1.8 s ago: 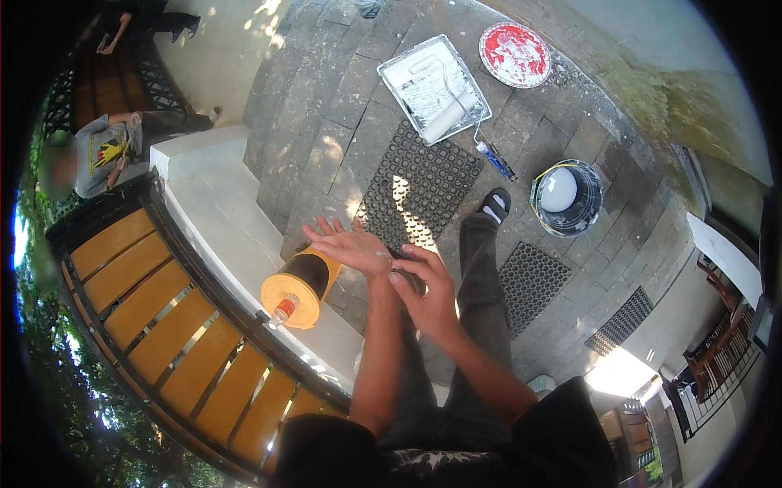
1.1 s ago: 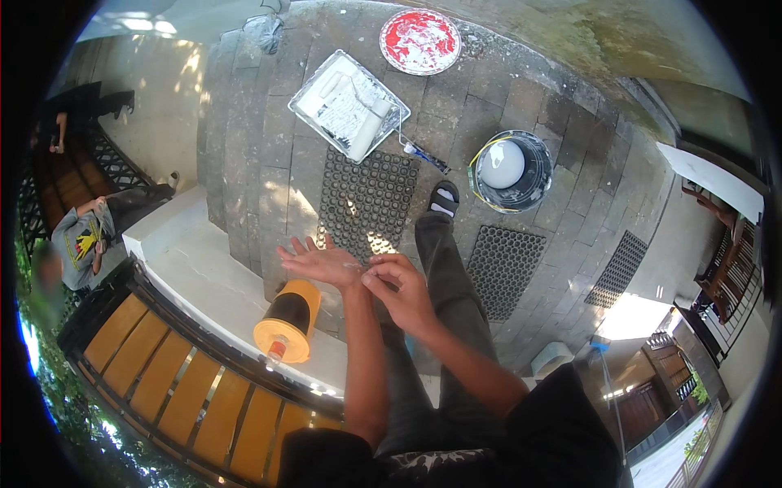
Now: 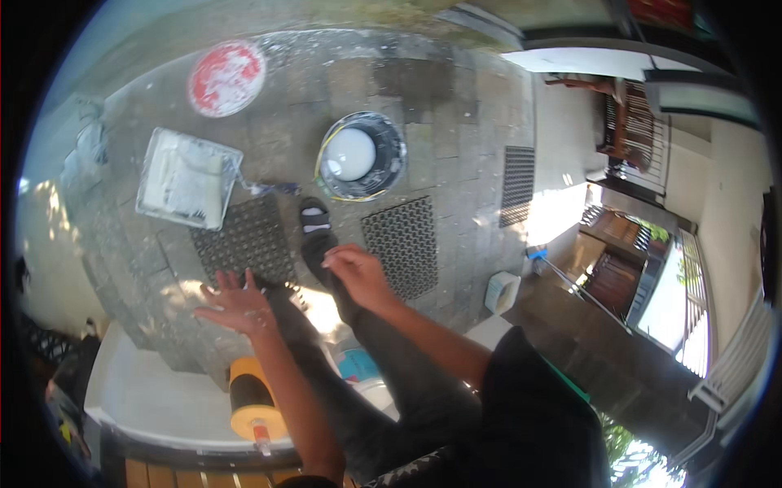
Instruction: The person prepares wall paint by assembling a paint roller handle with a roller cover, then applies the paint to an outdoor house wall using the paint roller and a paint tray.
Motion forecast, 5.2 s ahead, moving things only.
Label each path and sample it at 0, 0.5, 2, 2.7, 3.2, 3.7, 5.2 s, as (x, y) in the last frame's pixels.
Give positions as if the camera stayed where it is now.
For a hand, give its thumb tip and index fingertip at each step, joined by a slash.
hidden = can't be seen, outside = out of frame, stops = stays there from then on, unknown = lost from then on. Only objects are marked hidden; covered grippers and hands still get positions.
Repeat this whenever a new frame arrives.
black paint bucket with yellow handle: (362, 156) (362, 156) (299, 78) (204, 97) (199, 107) (199, 113) (325, 95)
left hand: (193, 313)/(204, 284) (168, 283)/(184, 249) (106, 227)/(112, 201) (101, 254)/(103, 229) (102, 250)/(105, 226) (102, 252)/(104, 228) (111, 229)/(119, 209)
right hand: (331, 263)/(328, 262) (326, 223)/(330, 224) (338, 89)/(341, 77) (225, 90)/(229, 79) (220, 101)/(225, 87) (219, 104)/(224, 92) (359, 116)/(360, 111)

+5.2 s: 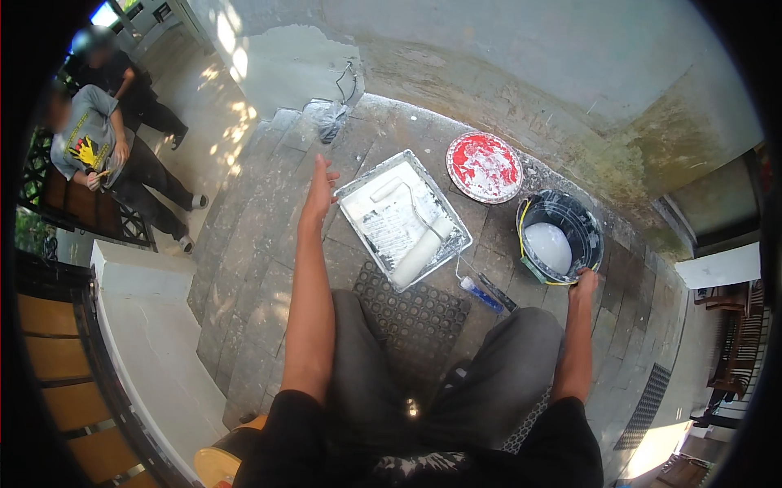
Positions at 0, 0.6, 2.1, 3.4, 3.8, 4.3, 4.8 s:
black paint bucket with yellow handle: (558, 237) (570, 264) stops
small paint roller with long black handle: (386, 189) (386, 189) (399, 226) (387, 194) (386, 174) (388, 201) (366, 193)
left hand: (317, 155)/(327, 162) (346, 142)/(352, 145) (399, 279)/(402, 283) stops
right hand: (581, 272)/(583, 267) (593, 278)/(609, 275) (505, 342)/(498, 315) (479, 291)/(471, 260) (478, 274)/(469, 245) (494, 301)/(483, 272) (463, 285)/(452, 258)

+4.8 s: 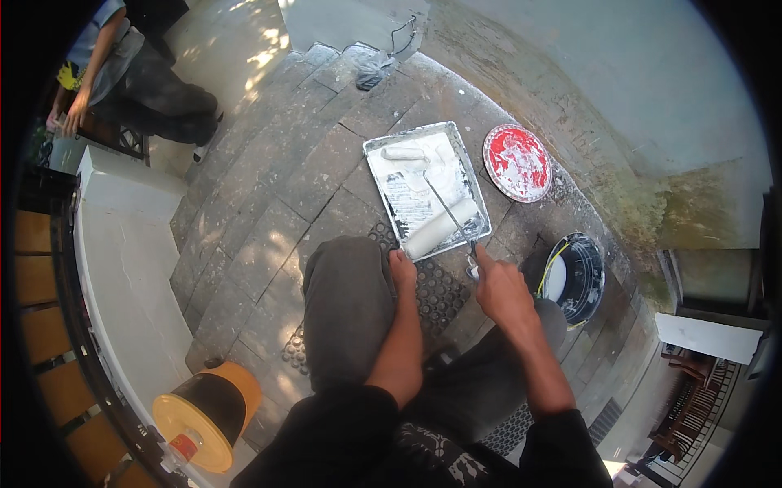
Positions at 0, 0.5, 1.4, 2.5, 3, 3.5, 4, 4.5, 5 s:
small paint roller with long black handle: (403, 154) (407, 168) (412, 154) (413, 157) (404, 158) (406, 161) (428, 145) (428, 157) (421, 191)
right hand: (489, 278)/(484, 247) (497, 300)/(489, 268) (488, 286)/(483, 252) (490, 285)/(488, 252) (482, 280)/(480, 249) (493, 288)/(492, 256) (489, 279)/(492, 249) (493, 292)/(493, 259) (508, 363)/(506, 330)

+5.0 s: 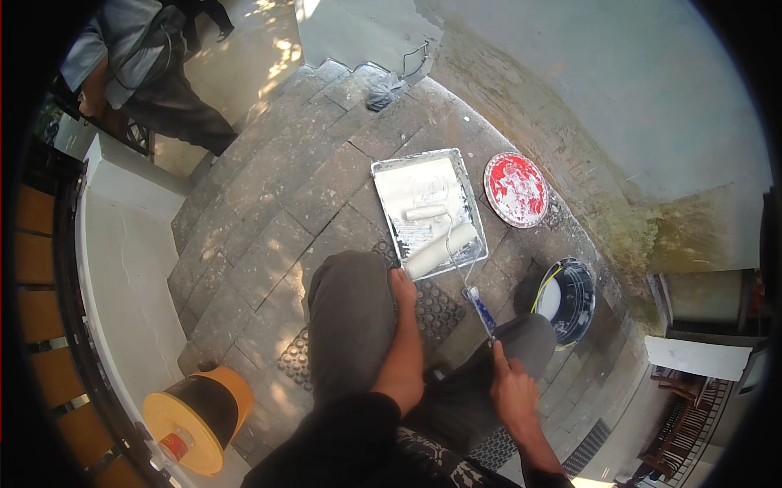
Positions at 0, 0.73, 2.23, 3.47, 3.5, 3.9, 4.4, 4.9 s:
small paint roller with long black handle: (425, 212) (426, 190) (455, 187) (446, 182) (446, 181) (446, 185) (445, 181) (450, 173)
large paint roller with blue handle: (439, 251) (439, 251) (439, 245) (441, 242) (441, 242) (432, 211) (436, 214) (422, 177)
left hand: (399, 269)/(401, 272) (399, 267)/(400, 271) (444, 244)/(437, 258) (430, 150)/(431, 162) (429, 151)/(429, 160) (433, 149)/(432, 158) (430, 181)/(426, 195) (395, 169)/(397, 201)
right hand: (501, 376)/(499, 345) (487, 339)/(485, 309) (471, 318)/(489, 300) (474, 297)/(477, 274) (473, 301)/(478, 279) (470, 269)/(470, 249) (454, 273)/(464, 255) (440, 222)/(447, 216)

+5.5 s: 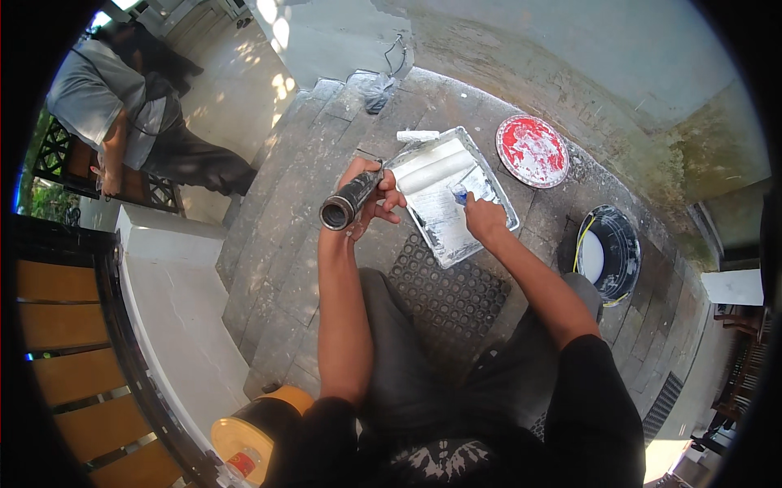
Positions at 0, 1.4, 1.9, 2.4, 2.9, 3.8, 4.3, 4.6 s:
small paint roller with long black handle: (418, 135) (418, 191) (430, 173) (442, 168) (445, 188) (441, 180) stops
large paint roller with blue handle: (431, 167) (441, 171) (436, 163) (451, 193) (472, 230) (470, 223) (469, 224) (458, 203)
left hand: (373, 158)/(383, 189) (403, 279)/(409, 299) (366, 282)/(376, 301) (364, 265)/(376, 290) (393, 250)/(400, 276) (390, 243)/(399, 272) (395, 240)/(402, 268) (399, 241)/(407, 269)
right hand: (473, 210)/(475, 203) (479, 202)/(484, 196) (470, 197)/(473, 185) (495, 244)/(497, 226) (513, 284)/(513, 263) (510, 274)/(512, 253) (514, 277)/(512, 256) (498, 254)/(498, 238)

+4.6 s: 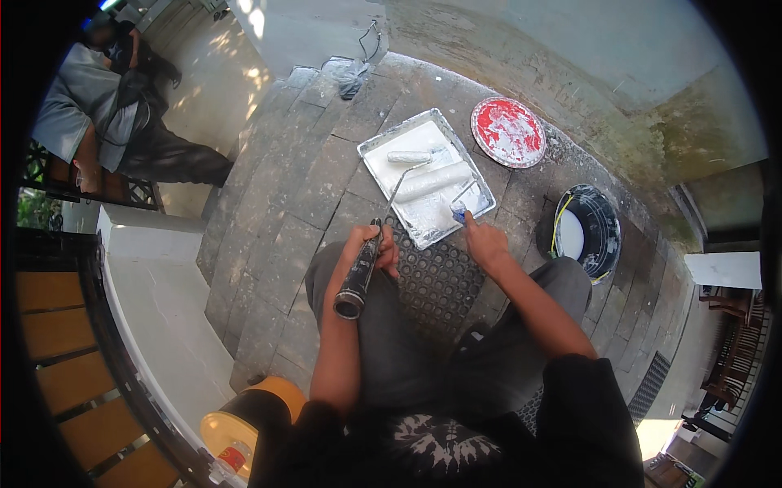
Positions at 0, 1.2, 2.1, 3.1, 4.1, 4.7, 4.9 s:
small paint roller with long black handle: (409, 156) (407, 152) (398, 158) (422, 139) (534, 136) (522, 127) (522, 127)
left hand: (369, 220)/(378, 249) (367, 212)/(375, 241) (365, 215)/(376, 243) (397, 209)/(404, 233) (600, 196)/(596, 209) (589, 205)/(577, 218) (588, 213)/(574, 224)
right hand: (474, 233)/(473, 217) (474, 236)/(470, 215) (478, 251)/(475, 228) (465, 250)/(467, 226) (449, 250)/(454, 224) (454, 257)/(458, 229) (454, 256)/(459, 229)

